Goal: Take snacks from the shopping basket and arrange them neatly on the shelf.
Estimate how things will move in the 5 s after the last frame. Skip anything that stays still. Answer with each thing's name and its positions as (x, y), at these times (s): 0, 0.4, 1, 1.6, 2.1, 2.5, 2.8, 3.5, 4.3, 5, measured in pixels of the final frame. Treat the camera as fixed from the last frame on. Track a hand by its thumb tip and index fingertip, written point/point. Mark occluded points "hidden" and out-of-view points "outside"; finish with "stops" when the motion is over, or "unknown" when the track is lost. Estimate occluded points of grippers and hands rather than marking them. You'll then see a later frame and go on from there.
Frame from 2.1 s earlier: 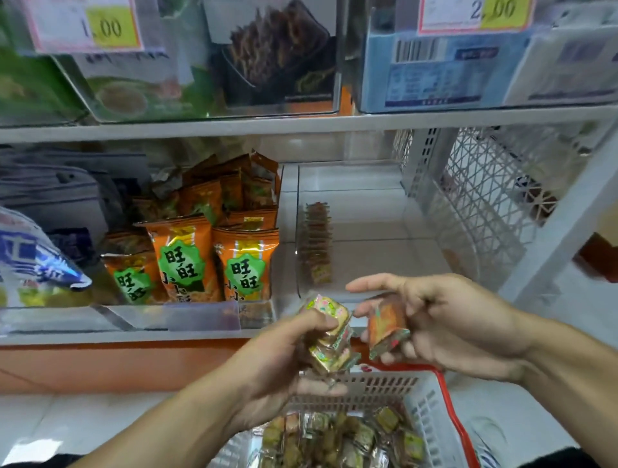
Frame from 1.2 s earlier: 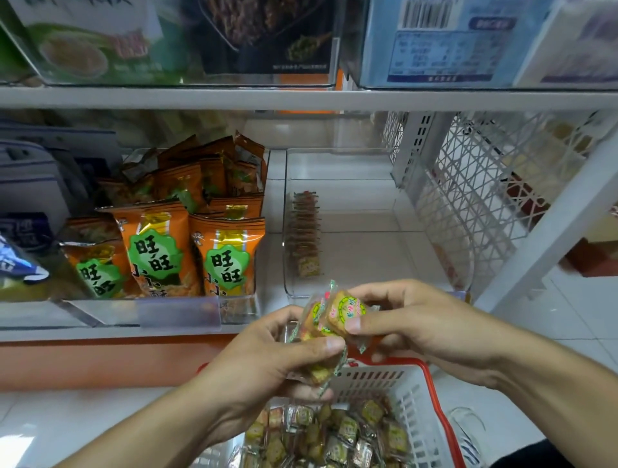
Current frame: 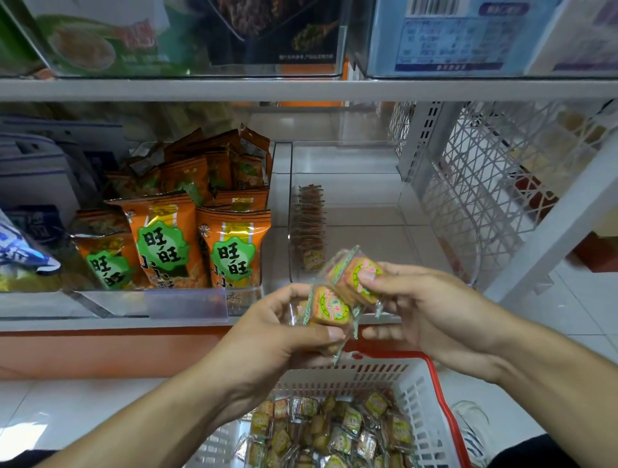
bunch of small wrapped snacks: (356, 279) (345, 298) (321, 256) (313, 258) (306, 253) (306, 253) (306, 253) hidden hidden hidden
bunch of small wrapped snacks: (326, 317) (317, 325) (332, 313) (333, 315) (312, 298) (301, 304) (303, 301) (317, 294) (330, 262) (321, 272)
left hand: (344, 345)/(338, 308) (334, 331)/(337, 294) (345, 323)/(299, 244) (347, 318)/(297, 244) (331, 302)/(296, 258) (301, 312)/(301, 266) (320, 307)/(301, 266) (306, 331)/(307, 245) (323, 300)/(291, 235) (325, 300)/(294, 237)
right hand: (360, 283)/(337, 283) (349, 311)/(334, 285) (320, 274)/(317, 251) (309, 274)/(315, 264) (313, 322)/(319, 281) (353, 284)/(348, 251) (347, 292)/(327, 273) (333, 299)/(311, 279) (332, 287)/(322, 260) (323, 281)/(317, 266)

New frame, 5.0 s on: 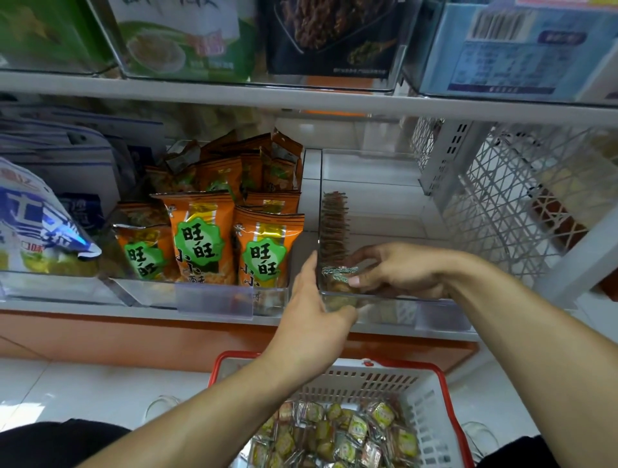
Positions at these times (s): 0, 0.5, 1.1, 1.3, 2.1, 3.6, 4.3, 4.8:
bunch of small wrapped snacks: (339, 279) (336, 286) (334, 295) (333, 292) (333, 282) stops
left hand: (351, 307)/(323, 243) (355, 313)/(326, 241) (353, 321)/(328, 241) (352, 318)/(331, 242) outside/(306, 451) (328, 425)/(319, 414) (353, 291)/(380, 314) (362, 302)/(368, 305)
right hand: (347, 288)/(341, 273) (340, 294)/(341, 281) (342, 279)/(346, 284) (344, 274)/(349, 280) outside/(343, 454) (369, 458)/(352, 442) (380, 332)/(387, 302) (395, 339)/(383, 294)

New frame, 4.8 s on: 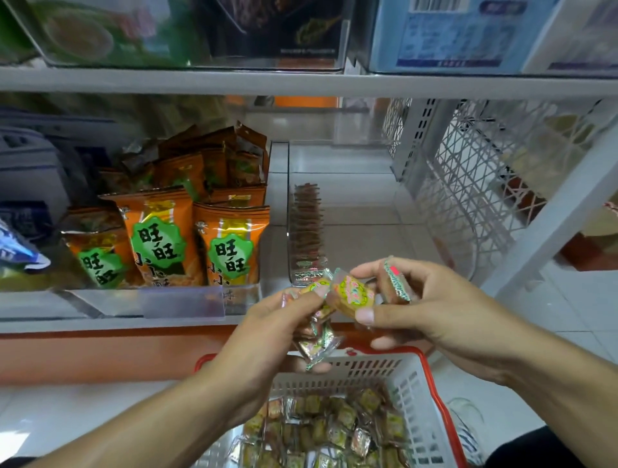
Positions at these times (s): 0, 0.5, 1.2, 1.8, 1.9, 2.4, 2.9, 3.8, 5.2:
bunch of small wrapped snacks: (375, 289) (373, 288) (370, 290) (368, 281) (366, 283) (368, 294) (359, 306) (365, 244) (330, 195)
bunch of small wrapped snacks: (312, 323) (315, 311) (315, 326) (310, 306) (308, 307) (303, 317) (301, 316) (328, 311) (345, 292)
left hand: (330, 290)/(339, 293) (332, 278)/(333, 303) (339, 290)/(338, 316) (339, 289)/(333, 284) (340, 289)/(331, 290) (335, 302)/(340, 300) (347, 342)/(346, 305) (345, 249)/(361, 258) (344, 231)/(351, 246)
right hand: (363, 324)/(350, 281) (366, 319)/(355, 274) (339, 315)/(340, 277) (338, 299)/(348, 283) (337, 308)/(343, 285) (381, 303)/(352, 254) (374, 310)/(345, 296) (366, 251)/(344, 251) (332, 175)/(337, 166)

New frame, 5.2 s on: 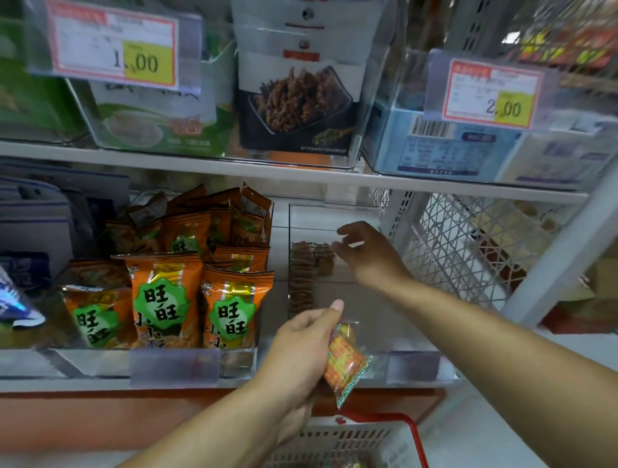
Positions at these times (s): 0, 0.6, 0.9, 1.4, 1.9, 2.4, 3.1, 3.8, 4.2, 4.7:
bunch of small wrapped snacks: (344, 362) (345, 335) (349, 337) (343, 330) (347, 336) (355, 343) (328, 271) (325, 277) stops
left hand: (344, 299)/(349, 314) (328, 338)/(332, 301) (338, 345)/(338, 308) (335, 335)/(323, 298) (337, 343)/(317, 296) (348, 331)/(351, 289) (362, 398)/(361, 317) (358, 400)/(362, 314) (335, 452)/(343, 417) outside
right hand: (330, 241)/(335, 232) (365, 352)/(361, 328) (368, 347)/(398, 341) (364, 344)/(373, 317) (371, 372)/(376, 313) (358, 376)/(346, 304) (320, 275)/(328, 253) (332, 271)/(344, 240) (384, 328)/(376, 333) outside/(337, 457)

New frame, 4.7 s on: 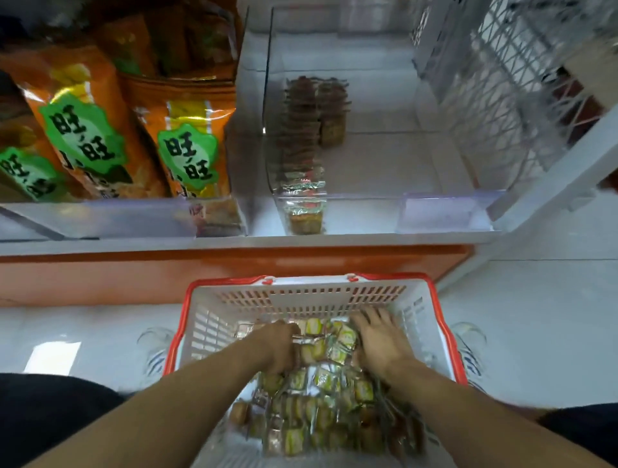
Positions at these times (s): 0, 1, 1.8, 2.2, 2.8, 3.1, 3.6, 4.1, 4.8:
bunch of small wrapped snacks: hidden hidden (329, 206) (317, 176) (333, 174) (335, 132) (317, 147) (338, 111) (349, 129)
bunch of small wrapped snacks: hidden hidden (343, 299) (304, 240) (305, 199) (303, 198) (289, 189) (303, 188) (286, 183)
left hand: (294, 360)/(295, 330) (309, 360)/(304, 338) (355, 267)/(383, 266) (274, 147)/(360, 159) (328, 151)/(374, 159) (298, 136)/(347, 161) (287, 128)/(336, 134) (294, 136)/(340, 151) (311, 181)/(297, 149)
right hand: (362, 353)/(351, 309) (327, 366)/(317, 334) (310, 251)/(290, 192) (283, 191)/(276, 132) (267, 248)/(302, 45) (269, 260)/(313, 8) (297, 224)/(313, 127) (366, 160)/(340, 103) (356, 145)/(341, 135)

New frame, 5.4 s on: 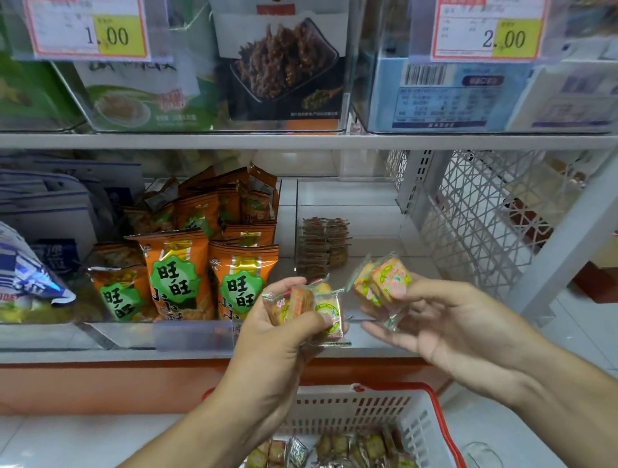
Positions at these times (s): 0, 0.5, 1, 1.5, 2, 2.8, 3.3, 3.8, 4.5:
bunch of small wrapped snacks: (383, 284) (363, 345) (363, 321) (344, 256) (341, 253) (336, 270) stops
bunch of small wrapped snacks: (307, 311) (315, 316) (305, 295) (317, 293) (313, 295) (331, 313) (339, 331) (334, 356) (364, 274)
left hand: (336, 324)/(311, 279) (332, 343)/(338, 294) (323, 312)/(313, 270) (338, 307)/(322, 273) (329, 305)/(317, 275) (330, 337)/(329, 299) (337, 325)/(344, 290) (339, 290)/(362, 300) (368, 339)/(351, 286)
right hand: (392, 301)/(366, 280) (372, 369)/(349, 303) (378, 358)/(366, 298) (348, 271)/(345, 247) (332, 266)/(335, 251) (365, 329)/(359, 292) (345, 338)/(326, 326) (328, 361)/(323, 307) (358, 291)/(365, 254)

